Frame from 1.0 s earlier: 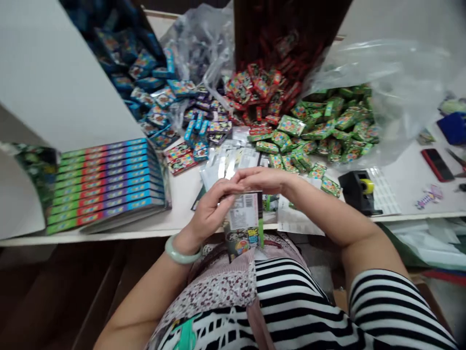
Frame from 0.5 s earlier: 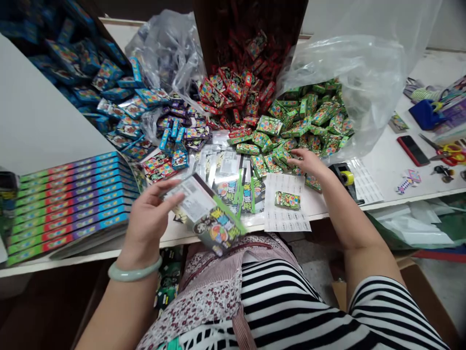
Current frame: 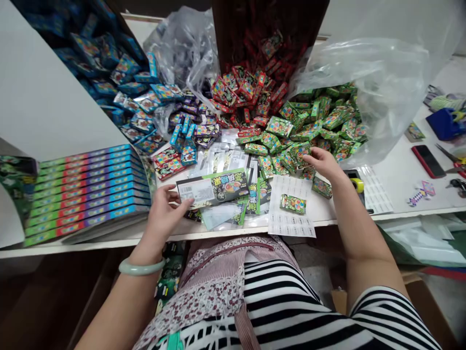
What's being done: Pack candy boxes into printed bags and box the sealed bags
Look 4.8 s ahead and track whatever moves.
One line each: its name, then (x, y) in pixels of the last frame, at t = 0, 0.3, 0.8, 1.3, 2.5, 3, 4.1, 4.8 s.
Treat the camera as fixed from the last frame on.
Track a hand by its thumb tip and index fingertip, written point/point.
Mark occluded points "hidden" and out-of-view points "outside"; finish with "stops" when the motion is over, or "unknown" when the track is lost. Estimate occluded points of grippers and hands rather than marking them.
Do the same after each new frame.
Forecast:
black and green printed bag: (213, 189) (209, 192) (198, 197) (219, 191) (198, 190) (206, 192) (209, 193) (191, 190)
green candy box: (302, 156) (267, 177) (240, 188) (255, 180) (243, 180) (242, 176) (229, 186) hidden
left hand: (191, 198)/(175, 188) (218, 195)/(218, 190) (237, 194)/(235, 190) (223, 207)/(222, 175) (209, 208)/(191, 173) (213, 214)/(202, 176) (221, 212)/(207, 174) (204, 209)/(181, 170)
right hand: (300, 157)/(301, 155) (271, 176)/(268, 172) (244, 203)/(235, 170) (255, 192)/(252, 164) (245, 186)/(247, 174) (242, 193)/(233, 165) (228, 184)/(221, 172) (222, 106)/(224, 104)

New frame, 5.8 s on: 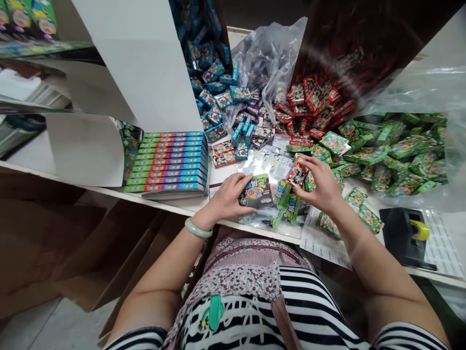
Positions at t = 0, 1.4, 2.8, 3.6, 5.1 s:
black and green printed bag: (253, 192) (258, 193) (251, 190) (261, 196) (244, 190)
purple candy box: hidden (262, 132) (286, 176) (284, 192) hidden
left hand: (257, 211)/(255, 175) (262, 213)/(257, 173) (254, 211)/(249, 172) (261, 217)/(262, 179) (248, 209)/(240, 171)
right hand: (292, 187)/(292, 165) (266, 135)/(264, 128) (288, 188)/(281, 166) (281, 207)/(271, 182) (276, 155)/(279, 151)

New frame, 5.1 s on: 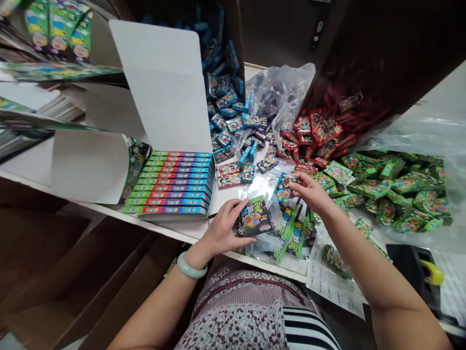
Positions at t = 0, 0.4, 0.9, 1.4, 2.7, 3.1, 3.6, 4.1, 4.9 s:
black and green printed bag: (251, 218) (254, 217) (255, 215) (268, 216) (276, 251) (286, 256) (295, 262) (296, 265) (293, 255)
blue candy box: (285, 189) (294, 203) (293, 205) (297, 213) hidden hidden hidden hidden hidden
left hand: (254, 239)/(249, 198) (256, 236)/(252, 197) (257, 237)/(253, 198) (267, 239)/(268, 196) (274, 230)/(266, 206) (278, 240)/(270, 215) (290, 229)/(284, 223) (296, 234)/(288, 235) (282, 227)/(283, 227)
right hand: (286, 184)/(288, 179) (300, 217)/(294, 213) (291, 218)/(289, 201) (306, 228)/(297, 211) (296, 226)/(305, 205) (303, 235)/(304, 223) (309, 235)/(310, 231) (307, 236)/(310, 238) (360, 234)/(356, 231)

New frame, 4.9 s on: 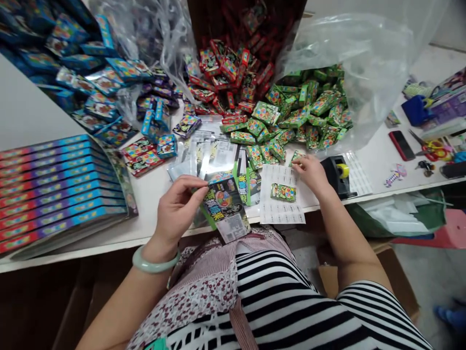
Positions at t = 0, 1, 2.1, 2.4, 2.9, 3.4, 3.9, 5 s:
black and green printed bag: (226, 209) (224, 214) (217, 208) (100, 197) (137, 201) outside outside (33, 247)
left hand: (205, 188)/(206, 188) (214, 189)/(214, 188) (196, 192)/(189, 181) (31, 205)/(21, 185) (176, 243)/(182, 244) (8, 218)/(24, 207) (27, 214)/(43, 216) outside
right hand: (294, 166)/(291, 165) (217, 183)/(223, 184) (227, 170)/(228, 166) (202, 196)/(211, 195) (128, 205)/(145, 190) (33, 170)/(28, 145) outside (129, 168)/(123, 163)

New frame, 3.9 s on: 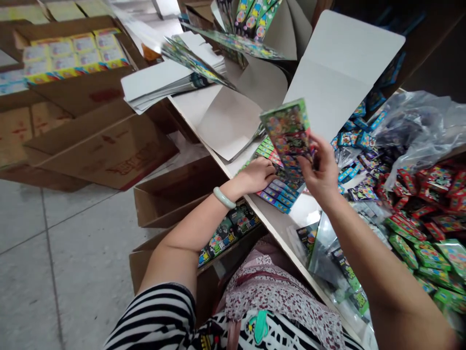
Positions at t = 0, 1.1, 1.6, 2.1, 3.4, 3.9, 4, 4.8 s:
black and green printed bag: (290, 142) (269, 191) stops
black and green printed bag: hidden (359, 257) (355, 252) (355, 248) (396, 257) (376, 270) (375, 271) (366, 314)
left hand: (278, 176)/(273, 177) (275, 170)/(277, 162) (331, 254)/(332, 230) (328, 257)/(335, 236) (368, 243)/(363, 238) (376, 250)/(367, 238) (371, 248)/(365, 232) (371, 289)/(365, 262)
right hand: (300, 159)/(308, 132) (348, 209)/(341, 199) (362, 243)/(374, 226) (360, 234)/(375, 230) (398, 289)/(391, 258) (371, 293)/(367, 277) (366, 296)/(364, 281) unknown

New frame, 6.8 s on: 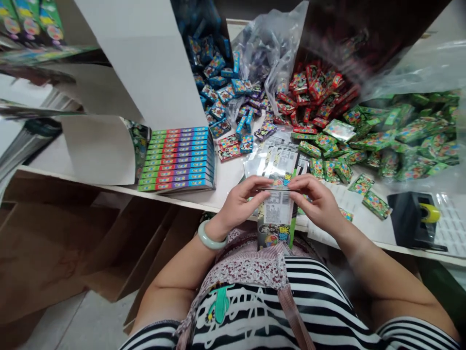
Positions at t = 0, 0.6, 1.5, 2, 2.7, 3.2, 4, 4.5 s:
green candy box: (361, 185) (361, 185) (361, 185) (361, 185) (361, 185) (361, 185) (365, 177) (328, 159)
left hand: (270, 193)/(273, 186) (273, 183)/(274, 182) (273, 182)/(275, 181) (280, 186)/(281, 185) (281, 183)/(274, 181) (286, 187)/(288, 179) unknown
right hand: (290, 192)/(289, 190) (349, 184)/(346, 181) (343, 196)/(341, 195) (297, 183)/(302, 185) (279, 178)/(284, 177) (294, 168)/(294, 165) (357, 183)/(368, 175) (340, 163)/(342, 151)

